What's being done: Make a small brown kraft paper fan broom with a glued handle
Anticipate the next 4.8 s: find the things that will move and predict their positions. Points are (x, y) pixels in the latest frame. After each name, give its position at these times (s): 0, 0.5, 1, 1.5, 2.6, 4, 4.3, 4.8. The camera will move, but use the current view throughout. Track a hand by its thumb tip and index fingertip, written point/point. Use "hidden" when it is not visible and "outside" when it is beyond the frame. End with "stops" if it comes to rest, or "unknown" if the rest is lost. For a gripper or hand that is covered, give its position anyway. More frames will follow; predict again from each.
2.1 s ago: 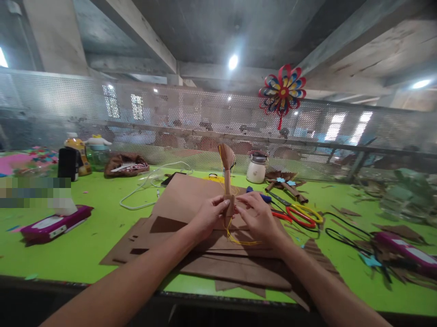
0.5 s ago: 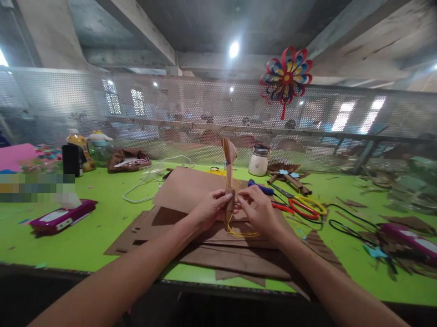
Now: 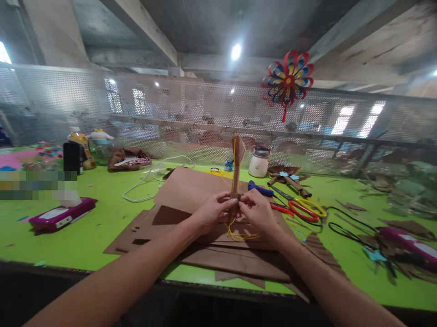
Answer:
brown kraft paper fan broom with yellow string: (236, 178) (242, 180) (235, 183) (219, 182) (219, 176) (224, 182) stops
left hand: (239, 202)/(242, 197) (243, 206)/(244, 202) (240, 203)/(241, 207) (228, 194)/(229, 195) (228, 191)/(234, 190) (229, 192)/(231, 193) (230, 194)/(231, 190) (231, 196)/(233, 193)
right hand: (241, 203)/(240, 207) (242, 205)/(245, 211) (242, 203)/(243, 208) (239, 201)/(239, 210) (232, 208)/(227, 218) (232, 207)/(230, 217) (233, 206)/(233, 216) (232, 209)/(229, 217)

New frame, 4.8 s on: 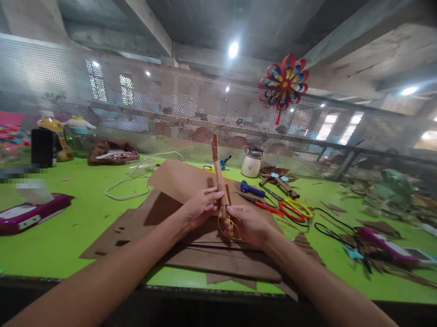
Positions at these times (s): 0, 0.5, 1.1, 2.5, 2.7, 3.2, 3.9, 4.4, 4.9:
blue hot glue gun: (251, 190) (251, 190) (251, 190) (251, 189) (249, 189) (266, 171) (280, 184) (258, 186) (252, 190)
left hand: (226, 196)/(228, 193) (225, 195)/(227, 193) (225, 198)/(224, 197) (220, 196)/(221, 195) (221, 194)/(222, 192) (223, 197)/(224, 194) (224, 196)/(225, 194) (217, 189)/(218, 190) (218, 190)/(222, 191)
right hand: (227, 210)/(223, 218) (225, 210)/(221, 221) (247, 189)/(245, 197) (257, 190)/(256, 188) (251, 196)/(252, 194) (264, 178)/(265, 176) (267, 185)/(266, 181) (254, 191)/(249, 201) (251, 194)/(249, 207)

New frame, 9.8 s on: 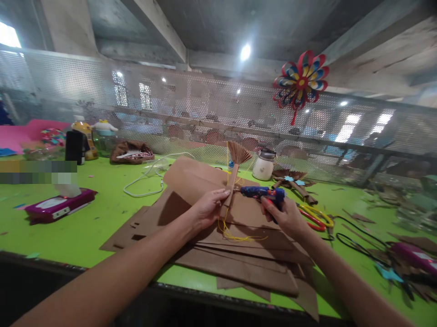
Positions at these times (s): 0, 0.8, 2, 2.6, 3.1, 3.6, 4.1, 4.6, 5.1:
blue hot glue gun: (265, 194) (265, 194) (266, 195) (264, 196) (261, 200) (262, 199) (263, 197) (260, 202) (260, 202)
right hand: (262, 200)/(267, 211) (262, 199)/(266, 211) (262, 200)/(267, 212) (261, 202)/(267, 211) (259, 207)/(266, 218) (259, 204)/(266, 215) (260, 204)/(267, 214) (258, 209)/(265, 219) (258, 209)/(264, 218)

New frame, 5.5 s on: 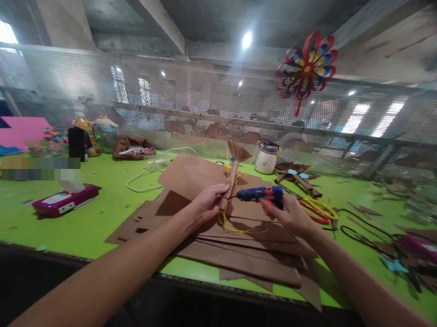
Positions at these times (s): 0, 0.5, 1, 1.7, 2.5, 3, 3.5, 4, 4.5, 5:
blue hot glue gun: (263, 194) (266, 190) (262, 195) (262, 195) (262, 195) (264, 191) (267, 188) (266, 189) (261, 196) (279, 178)
right hand: (261, 202)/(267, 211) (262, 196)/(269, 206) (260, 202)/(266, 210) (259, 203)/(264, 210) (260, 202)/(264, 208) (261, 198)/(266, 206) (263, 194)/(270, 203) (263, 195)/(268, 204) (259, 202)/(262, 210) (272, 185)/(274, 187)

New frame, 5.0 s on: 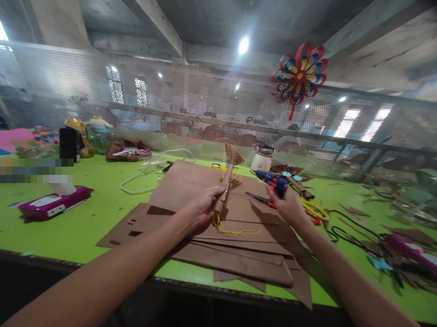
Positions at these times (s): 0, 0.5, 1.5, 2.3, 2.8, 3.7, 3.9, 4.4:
brown kraft paper fan broom with yellow string: (227, 178) (230, 176) (243, 179) (242, 182) (242, 182) stops
blue hot glue gun: (273, 181) (259, 201) hidden (276, 208) stops
left hand: (225, 191)/(228, 192) (229, 191)/(232, 192) (236, 196)/(238, 200) (242, 200)/(243, 204) (242, 205)/(244, 205) (235, 212)/(244, 203) (238, 211)/(244, 203) (243, 204)/(244, 206)
right hand: (267, 187)/(268, 189) (265, 198)/(261, 189) (237, 197)/(236, 204) (235, 199)/(237, 207) (237, 197)/(238, 206) (236, 200)/(238, 206) (235, 199)/(238, 206) (239, 197)/(236, 203)

